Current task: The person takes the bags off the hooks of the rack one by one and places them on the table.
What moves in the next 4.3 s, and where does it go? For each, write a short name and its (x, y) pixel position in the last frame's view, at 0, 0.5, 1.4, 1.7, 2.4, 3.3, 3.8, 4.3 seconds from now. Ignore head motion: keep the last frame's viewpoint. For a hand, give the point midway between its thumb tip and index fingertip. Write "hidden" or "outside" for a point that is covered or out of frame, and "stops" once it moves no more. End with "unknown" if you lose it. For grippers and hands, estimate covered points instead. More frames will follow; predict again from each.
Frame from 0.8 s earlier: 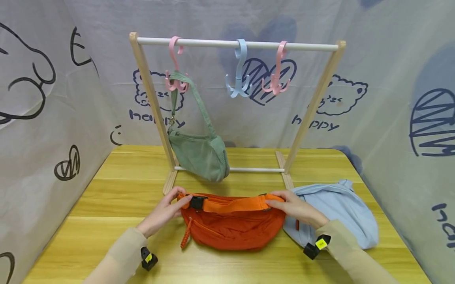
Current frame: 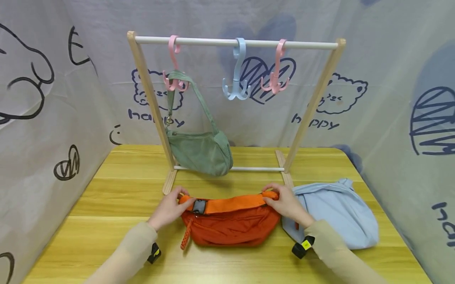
left hand: (192, 195) (200, 196) (216, 220) (216, 222) unknown
right hand: (260, 192) (255, 195) (242, 220) (242, 222) (241, 217) (241, 215) (238, 203) (225, 176)

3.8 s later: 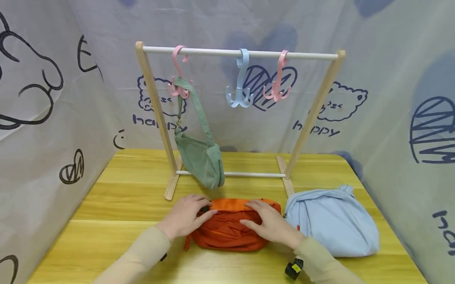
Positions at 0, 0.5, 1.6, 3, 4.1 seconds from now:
green shoulder bag: (201, 161) (201, 161) (202, 160) (206, 170) (207, 170)
left hand: (214, 205) (199, 183) (192, 162) (178, 103) (174, 92)
right hand: (240, 208) (227, 182) (212, 171) (238, 152) (224, 136)

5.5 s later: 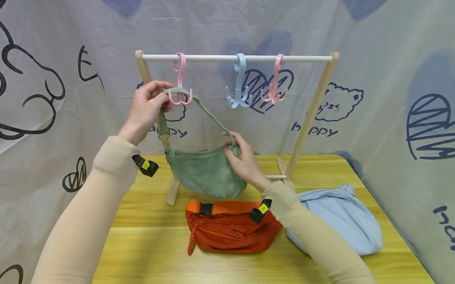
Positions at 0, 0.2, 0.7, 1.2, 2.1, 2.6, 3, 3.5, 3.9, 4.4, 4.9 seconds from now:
green shoulder bag: (206, 172) (207, 172) (209, 174) (205, 178) (201, 168) (196, 166) (193, 177) (199, 188) (203, 191) (208, 185) (210, 181)
left hand: (173, 94) (175, 92) (177, 91) (181, 92) (177, 82) (177, 74) (184, 82) (191, 103) (189, 118) (191, 146) (187, 163)
right hand: (223, 141) (223, 142) (221, 144) (217, 149) (218, 125) (218, 126) (217, 146) (220, 170) (225, 172) (230, 167) (232, 165)

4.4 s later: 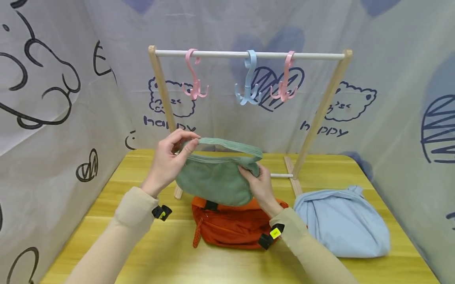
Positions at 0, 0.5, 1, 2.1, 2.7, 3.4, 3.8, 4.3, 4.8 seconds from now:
green shoulder bag: (215, 180) (216, 177) (212, 178) (194, 197) (173, 206) (151, 215) (142, 221) stops
left hand: (199, 141) (195, 158) (176, 149) (170, 169) (152, 178) (134, 187) (125, 194) (123, 196) (156, 198)
right hand: (237, 164) (239, 162) (237, 163) (217, 178) (198, 185) (184, 192) (180, 201) (184, 204) (205, 194)

